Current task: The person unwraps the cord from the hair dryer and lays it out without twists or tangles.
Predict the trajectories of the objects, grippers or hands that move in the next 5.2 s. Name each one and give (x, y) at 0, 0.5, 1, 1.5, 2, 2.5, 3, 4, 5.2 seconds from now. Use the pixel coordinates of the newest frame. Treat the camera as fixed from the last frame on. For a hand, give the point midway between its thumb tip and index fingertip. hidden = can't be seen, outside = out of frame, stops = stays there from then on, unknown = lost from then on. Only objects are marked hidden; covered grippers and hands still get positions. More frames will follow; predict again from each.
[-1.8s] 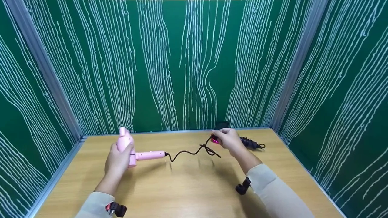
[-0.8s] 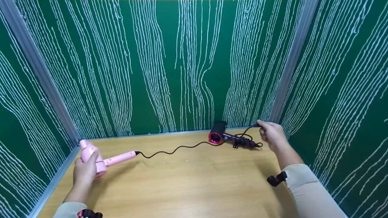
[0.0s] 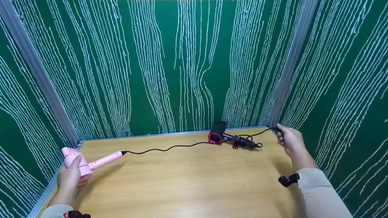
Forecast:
pink hair dryer with black cord: (84, 168) (78, 171) (76, 172) (75, 174) stops
left hand: (81, 157) (75, 162) (72, 164) (73, 167) (75, 170) (74, 170) (71, 171) (101, 156) (190, 155)
right hand: (284, 125) (292, 128) (291, 142) (287, 151) (285, 156) (283, 157) (280, 158) (277, 157) (251, 143)

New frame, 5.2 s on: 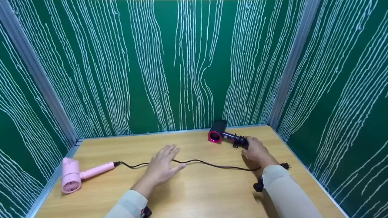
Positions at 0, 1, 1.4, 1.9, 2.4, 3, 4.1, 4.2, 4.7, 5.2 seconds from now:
black and magenta hair dryer with cord: (222, 134) (220, 135) (220, 135) (217, 135) (203, 134) (176, 145) (159, 167) stops
left hand: (190, 154) (210, 163) unknown
right hand: (251, 142) (236, 141) (232, 141) (231, 141) (220, 142) (200, 153) (186, 170) (185, 168) (187, 162) (188, 162)

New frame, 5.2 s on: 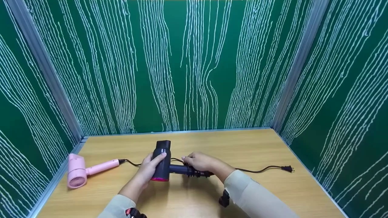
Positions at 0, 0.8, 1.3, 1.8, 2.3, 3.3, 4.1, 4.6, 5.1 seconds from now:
black and magenta hair dryer with cord: (166, 165) (167, 165) (162, 160) (159, 154) (157, 151) (161, 161) (161, 162) (160, 160) (157, 156)
left hand: (172, 152) (173, 152) (164, 147) (159, 142) (157, 139) (164, 147) (165, 149) (162, 147) (158, 145)
right hand: (193, 162) (192, 144) (193, 143) (190, 151) (190, 160) (193, 157) (198, 147) (197, 146) (198, 151)

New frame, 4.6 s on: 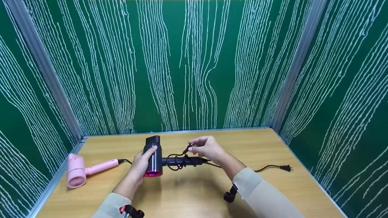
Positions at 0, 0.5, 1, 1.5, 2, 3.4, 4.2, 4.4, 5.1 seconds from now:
left hand: (161, 147) (157, 145) (153, 142) (156, 140) (159, 142) (164, 151) (154, 145) (154, 145) (151, 143)
right hand: (196, 146) (197, 151) (197, 156) (197, 159) (199, 160) (204, 141) (201, 147) (202, 151) (207, 157)

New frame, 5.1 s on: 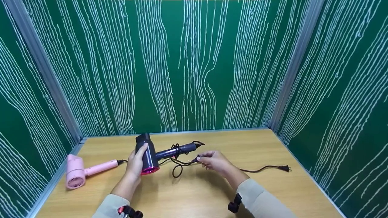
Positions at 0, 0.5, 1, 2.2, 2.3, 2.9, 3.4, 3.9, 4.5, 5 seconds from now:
left hand: (150, 143) (156, 145) (159, 147) (155, 147) (154, 147) (151, 145) (149, 143) (151, 142) (153, 141) (158, 144)
right hand: (205, 157) (209, 153) (206, 147) (203, 138) (203, 138) (201, 138) (203, 142) (203, 147) stops

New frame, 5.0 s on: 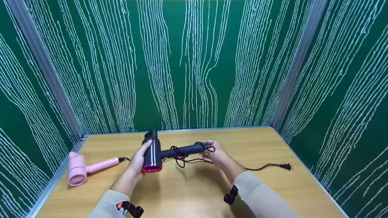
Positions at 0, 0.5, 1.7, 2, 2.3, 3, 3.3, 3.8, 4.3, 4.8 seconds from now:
black and magenta hair dryer with cord: (158, 154) (159, 160) (152, 155) (149, 153) (147, 151) (148, 149) (150, 149) (154, 150) (159, 155) (161, 162)
left hand: (159, 142) (163, 146) (151, 144) (147, 142) (144, 142) (144, 139) (148, 138) (152, 138) (162, 142) (166, 149)
right hand: (206, 146) (204, 141) (208, 131) (208, 131) (209, 133) (210, 138) (210, 140) (209, 143) (209, 141) (211, 135)

